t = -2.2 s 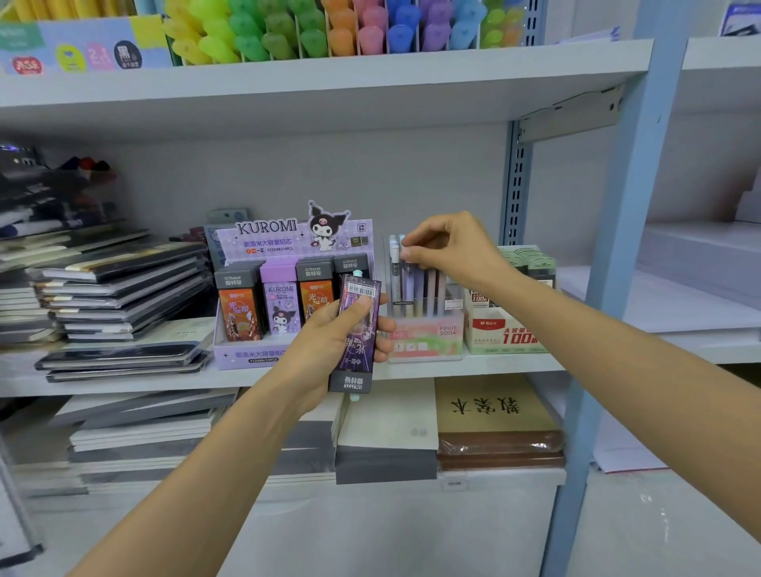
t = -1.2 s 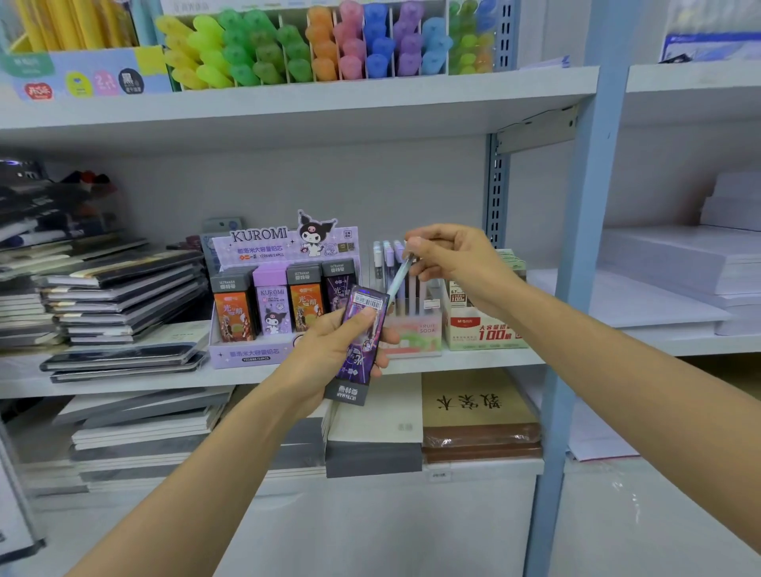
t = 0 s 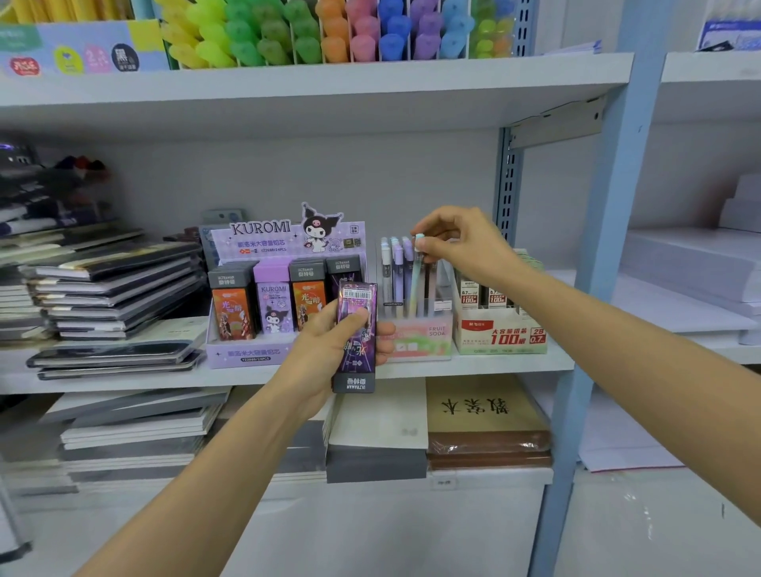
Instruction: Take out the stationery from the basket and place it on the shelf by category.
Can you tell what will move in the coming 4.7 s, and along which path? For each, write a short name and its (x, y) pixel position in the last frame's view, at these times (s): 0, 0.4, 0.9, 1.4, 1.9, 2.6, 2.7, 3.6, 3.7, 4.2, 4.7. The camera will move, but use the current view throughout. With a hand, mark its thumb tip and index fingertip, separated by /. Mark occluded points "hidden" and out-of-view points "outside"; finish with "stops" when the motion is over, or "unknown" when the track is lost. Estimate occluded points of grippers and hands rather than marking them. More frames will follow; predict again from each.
dark purple holographic lead box: (356, 337) (363, 339) (355, 318) (365, 271) (353, 284) stops
left hand: (366, 310)/(375, 304) (388, 333)/(384, 317) (332, 312)/(323, 301) (318, 349)/(314, 311) (312, 387)/(308, 317) (303, 387)/(305, 319) (303, 387)/(306, 320) outside outside outside outside
right hand: (418, 241)/(415, 235) (393, 244)/(387, 232) (398, 332)/(391, 316) (373, 238)/(367, 224) (350, 251)/(346, 242) (347, 261)/(338, 254) (344, 260)/(334, 245) outside outside outside outside

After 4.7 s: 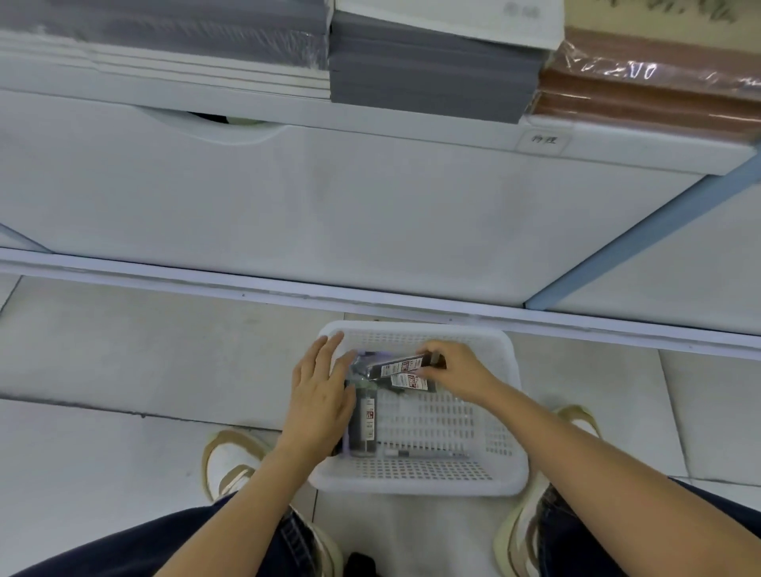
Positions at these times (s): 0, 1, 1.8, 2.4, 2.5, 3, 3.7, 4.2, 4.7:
dark purple holographic lead box: (338, 409) (338, 409) (341, 426) (369, 367) (366, 355) (326, 261) hidden hidden hidden
lilac pen: hidden (348, 438) (346, 419) (375, 387) (372, 366) (387, 214) hidden hidden hidden
green-capped pencil lead case: (401, 365) (277, 363) (305, 369) (341, 352) (338, 339) (256, 176) hidden hidden hidden
green-capped pencil lead case: (408, 382) (294, 362) hidden hidden hidden hidden hidden hidden hidden
left hand: (352, 379)/(352, 349) (309, 376)/(309, 387) (319, 382)/(309, 387) (369, 381)/(350, 379) (374, 365)/(368, 363) (354, 229)/(373, 220) unknown
right hand: (416, 369)/(414, 362) (333, 404)/(340, 361) (327, 411)/(339, 378) (372, 354)/(372, 344) (373, 335)/(368, 327) (411, 122)/(393, 106) unknown

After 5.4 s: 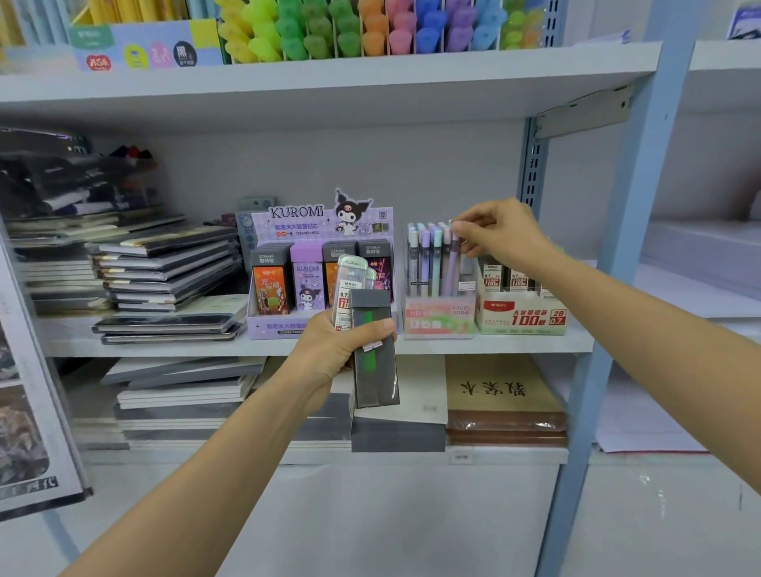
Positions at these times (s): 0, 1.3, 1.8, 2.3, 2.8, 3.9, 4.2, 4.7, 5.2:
dark purple holographic lead box: (373, 349) (425, 337) (439, 321) (428, 234) (377, 270) (378, 277) (381, 271) stops
green-capped pencil lead case: (348, 293) (390, 311) (391, 311) (347, 300) (305, 313) (311, 312) (354, 306) (541, 236) (543, 251)
green-capped pencil lead case: (367, 280) hidden (412, 297) (323, 302) (275, 315) (281, 317) (325, 310) (416, 309) (446, 317)
left hand: (392, 326)/(385, 315) (425, 320)/(415, 328) (429, 336)/(420, 334) (349, 300)/(354, 304) (305, 311)/(309, 307) (316, 324)/(314, 316) (358, 319)/(355, 312) (422, 302)/(437, 309) (460, 311)/(459, 309)
right hand: (453, 228)/(452, 226) (419, 278)/(421, 286) (456, 279)/(444, 257) (458, 214)/(460, 201) (373, 243)/(368, 233) (371, 252)/(366, 241) (353, 282)/(352, 275) (556, 205)/(546, 203) (553, 223)/(548, 225)

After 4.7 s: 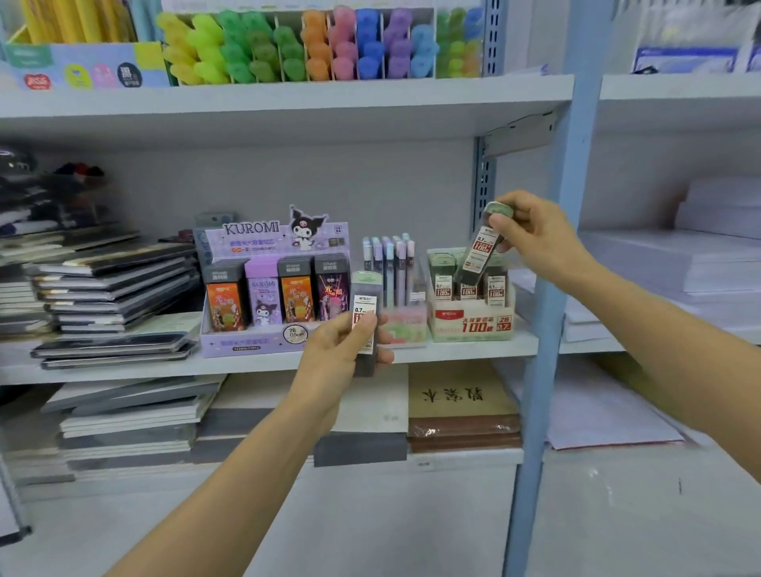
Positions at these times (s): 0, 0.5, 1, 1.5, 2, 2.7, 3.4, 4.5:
green-capped pencil lead case: (482, 247) (485, 262) (476, 283) (475, 289) (475, 289) hidden hidden hidden
green-capped pencil lead case: (365, 320) (396, 327) (396, 330) (419, 326) (510, 249) (472, 286) hidden hidden
left hand: (370, 314)/(386, 320) (406, 321)/(407, 319) (408, 323)/(408, 318) (430, 317)/(430, 314) (459, 333)/(454, 283) (450, 351)/(454, 298) outside outside
right hand: (493, 219)/(485, 217) (493, 235)/(489, 237) (475, 259)/(470, 256) (462, 245)/(455, 235) (528, 221)/(517, 212) (472, 273)/(467, 257) outside outside

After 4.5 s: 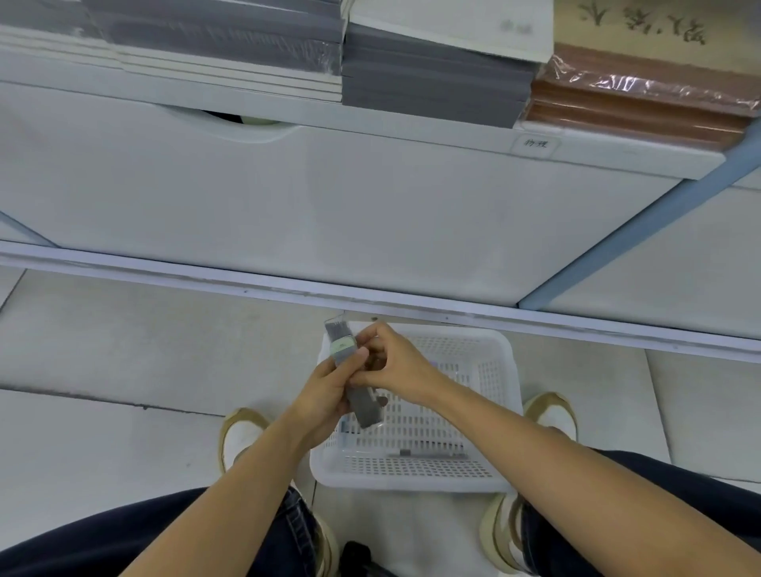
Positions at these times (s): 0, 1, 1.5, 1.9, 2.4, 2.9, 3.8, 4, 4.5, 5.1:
green-capped pencil lead case: (356, 383) (310, 391) (310, 390) (322, 355) (334, 238) hidden hidden hidden hidden hidden
clear pencil lead case: (339, 333) (310, 342) (308, 341) (314, 300) (318, 111) hidden hidden hidden hidden hidden
grey and white pen: (422, 452) (423, 444) (411, 379) (412, 346) (525, 188) hidden hidden hidden hidden hidden
purple and yellow gradient pen: hidden (396, 361) (389, 383) (364, 326) (379, 217) outside hidden hidden hidden hidden
left hand: (364, 352)/(377, 349) (333, 368)/(335, 369) (331, 368)/(332, 369) (343, 325)/(342, 336) (375, 160)/(381, 174) outside unknown
right hand: (345, 379)/(352, 345) (394, 430)/(393, 428) (402, 390)/(410, 389) (364, 334)/(365, 342) (469, 67)/(426, 138) unknown

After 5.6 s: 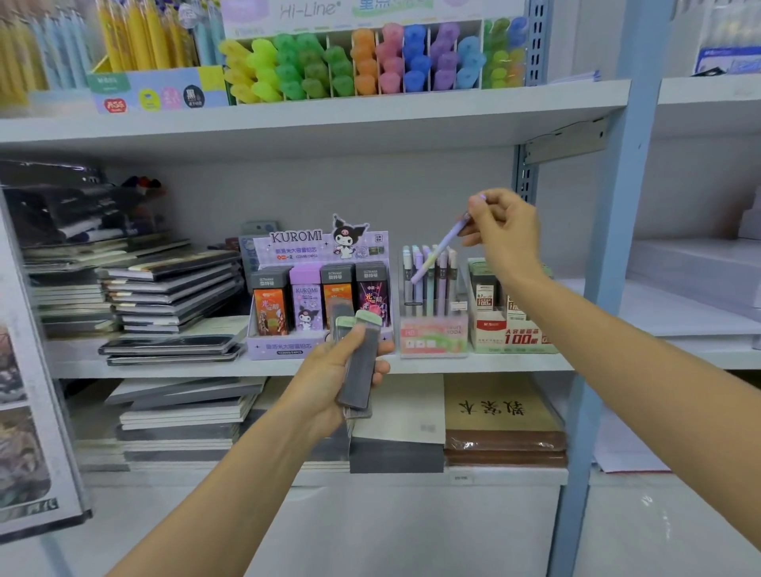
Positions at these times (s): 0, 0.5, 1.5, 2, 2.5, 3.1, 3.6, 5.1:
green-capped pencil lead case: (360, 360) (356, 364) (409, 331) (507, 275) (543, 280) (518, 300) hidden hidden
green-capped pencil lead case: (342, 333) (337, 340) (380, 380) (424, 362) (447, 355) (455, 357) (475, 339) (517, 301)
clear pencil lead case: (341, 310) (334, 316) (381, 313) (417, 301) (435, 315) (435, 323) (446, 321) (441, 335)
purple and yellow gradient pen: (441, 247) (422, 276) (433, 273) stops
left hand: (364, 325)/(383, 337) (358, 327)/(376, 337) (401, 325)/(421, 344) (432, 335)/(455, 330) (454, 318)/(472, 331) (469, 338)/(474, 332) (474, 322)/(488, 329) (454, 348)/(437, 324)
right hand: (473, 202)/(469, 207) (421, 246)/(422, 248) (422, 296)/(415, 292) (527, 247)/(518, 238) (555, 256)/(546, 246) (522, 280)/(516, 266) (494, 305)/(487, 300) (498, 262)/(489, 244)

